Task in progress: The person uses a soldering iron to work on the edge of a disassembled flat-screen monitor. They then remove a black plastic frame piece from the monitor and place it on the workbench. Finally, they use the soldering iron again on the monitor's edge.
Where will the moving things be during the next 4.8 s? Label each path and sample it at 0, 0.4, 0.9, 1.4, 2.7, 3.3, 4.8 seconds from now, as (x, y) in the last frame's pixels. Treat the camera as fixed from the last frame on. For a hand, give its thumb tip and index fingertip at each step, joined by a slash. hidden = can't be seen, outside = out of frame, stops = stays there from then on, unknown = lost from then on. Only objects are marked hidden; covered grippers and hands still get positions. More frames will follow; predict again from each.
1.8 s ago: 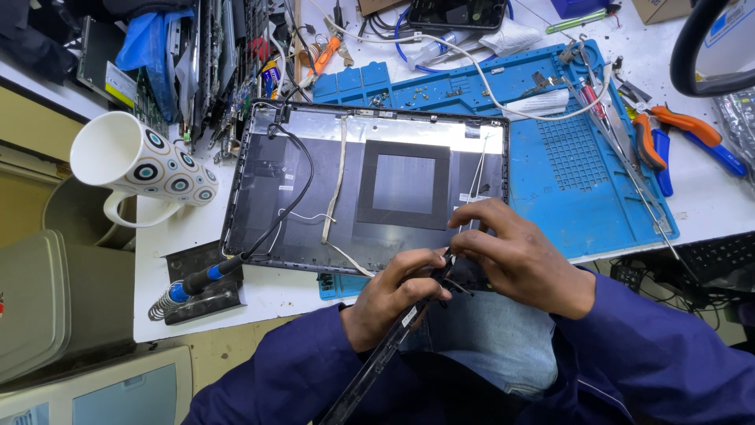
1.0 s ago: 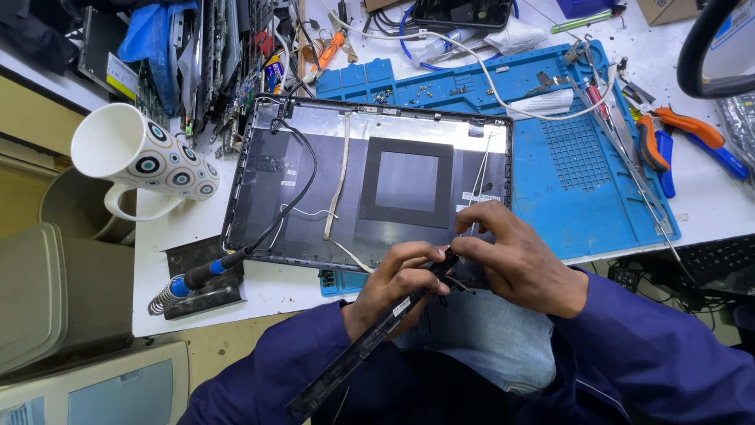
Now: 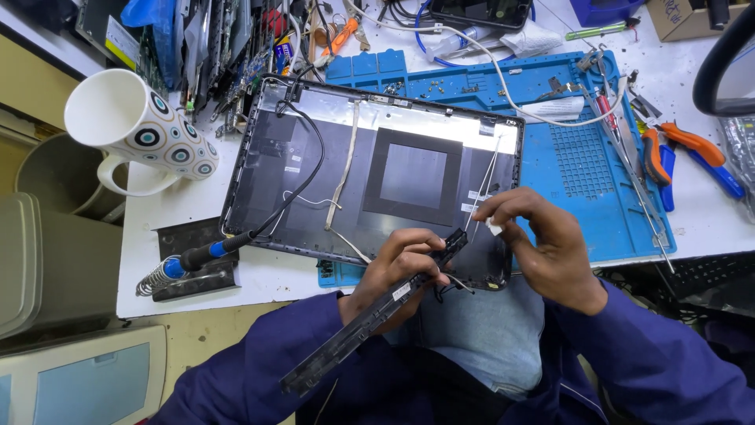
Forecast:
long black plastic frame strip: (375, 313) (380, 318) (385, 319) (388, 326) (389, 323) (429, 340) (364, 311)
blue soldering iron: (203, 254) (203, 254) (203, 254) (203, 254) (203, 254) (203, 254) (631, 227)
small white sticker: (494, 227) (587, 152) (563, 173) (552, 181) (558, 184) hidden (560, 186)
left hand: (440, 275)/(440, 274) (441, 275)/(440, 272) (444, 276)/(442, 272) (434, 286)/(447, 270) (441, 281)/(444, 271) (451, 288)/(467, 279) (439, 274)/(442, 269)
right hand: (503, 219)/(496, 224) (578, 158)/(602, 155) (572, 175)/(556, 153) (555, 181)/(548, 163) (558, 192)/(562, 190) (340, 294)/(315, 260) (655, 226)/(635, 219)

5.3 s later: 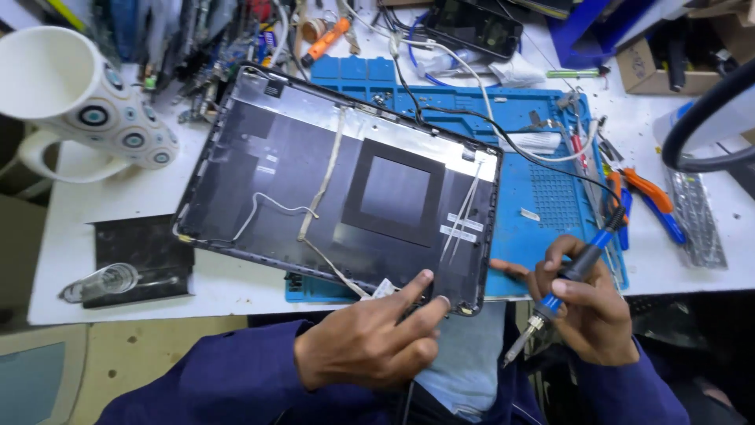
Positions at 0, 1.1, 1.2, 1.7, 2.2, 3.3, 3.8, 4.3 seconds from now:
long black plastic frame strip: hidden (355, 294) (369, 262) (354, 240) (377, 191) (464, 197) (464, 205) (470, 203)
blue soldering iron: (571, 277) (582, 245) (582, 244) (590, 241) (582, 254) (582, 272) (583, 301) (583, 307)
left hand: (428, 343)/(420, 345) (454, 286)/(447, 270) (458, 278)/(453, 251) (443, 267)/(443, 243) (436, 262)/(447, 241) (461, 258)/(462, 236) (461, 256)/(459, 222) (461, 258)/(461, 211)
right hand: (553, 277)/(555, 271) (581, 240)/(562, 242) (584, 240)/(565, 243) (577, 247)/(560, 244) (552, 263)/(552, 249) (551, 275)/(547, 269) (546, 292)/(547, 286) (543, 301)/(548, 292)

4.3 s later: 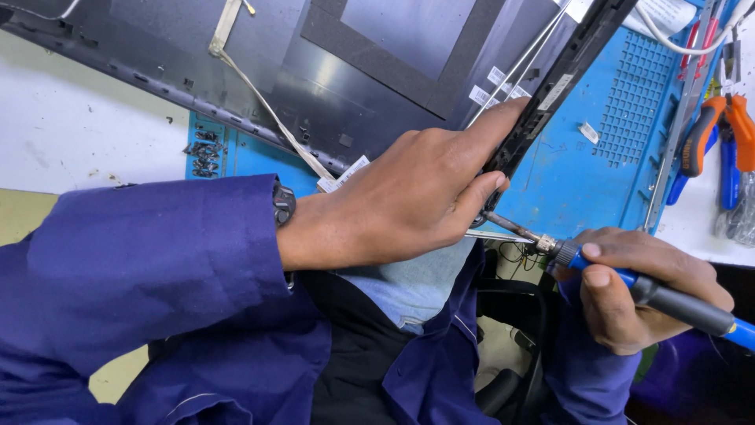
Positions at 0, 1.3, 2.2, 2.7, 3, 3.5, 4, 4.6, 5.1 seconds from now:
blue soldering iron: (637, 286) (620, 310) (614, 308) (612, 307) (634, 306) (631, 306) (623, 302) stops
left hand: (499, 182)/(529, 103) (496, 178)/(527, 124) (495, 178)/(518, 132) (496, 179)/(520, 131) (499, 180)/(527, 119) (501, 182)/(534, 98) stops
right hand: (586, 265)/(593, 252) (559, 274)/(567, 261) (555, 273)/(563, 263) (553, 272)/(562, 260) (594, 276)/(593, 266) (585, 271)/(589, 261) (574, 273)/(589, 262) (576, 259)/(593, 261) (577, 259)/(589, 257)

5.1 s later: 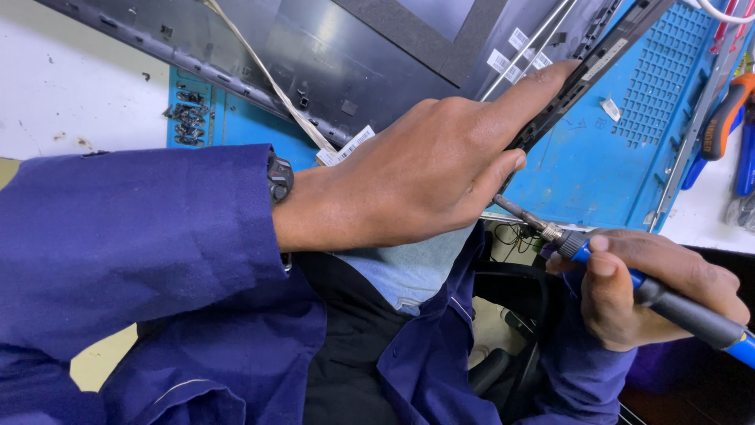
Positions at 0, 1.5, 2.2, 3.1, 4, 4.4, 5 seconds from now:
long black plastic frame strip: (599, 64) (614, 74) (617, 74) (623, 78) stops
blue soldering iron: (643, 288) (641, 283) (646, 280) (645, 276) (647, 269) (663, 259) (652, 267)
left hand: (518, 160)/(571, 66) (516, 163)/(574, 75) (515, 164)/(575, 81) (520, 165)/(579, 85) (520, 164)/(582, 86) (520, 165)/(576, 91) (520, 165)/(577, 92)
right hand: (595, 247)/(606, 245) (589, 251)/(598, 242) (597, 252)/(606, 244) (594, 244)/(603, 242) (604, 232)/(613, 238) (695, 265)/(629, 254) (623, 238)/(634, 244)

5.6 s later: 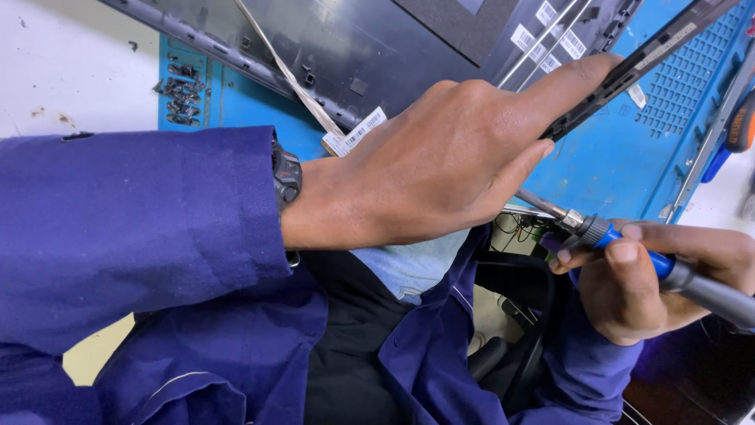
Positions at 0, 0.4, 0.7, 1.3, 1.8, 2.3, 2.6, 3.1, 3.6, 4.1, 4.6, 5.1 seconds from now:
long black plastic frame strip: (654, 54) (659, 56) (655, 57) (652, 62) (651, 64) (650, 64) (650, 63) (655, 70) (651, 73) (645, 70) stops
blue soldering iron: (663, 268) (667, 273) (669, 272) (659, 275) (663, 273) (662, 267) (662, 267) (670, 250) (662, 257) (652, 283) (647, 292) (645, 295)
left hand: (542, 149)/(603, 67) (543, 149)/(607, 72) (543, 153)/(606, 72) (548, 155)/(605, 83) (546, 155)/(605, 81) (547, 155)/(603, 81) (547, 155)/(605, 82) (551, 154)/(607, 89) (549, 153)/(606, 90) (548, 155)/(605, 85) (547, 156)/(603, 85) (545, 151)/(601, 79)
right hand: (614, 231)/(612, 253) (631, 243)/(644, 242) (631, 246)/(643, 243) (606, 246)/(615, 251) (626, 245)/(640, 248) (628, 246)/(641, 245) (623, 247)/(637, 238) (633, 228)/(653, 239) (636, 237)/(629, 249) (615, 262)/(568, 249) (603, 265)/(555, 268) (598, 249)/(572, 256)

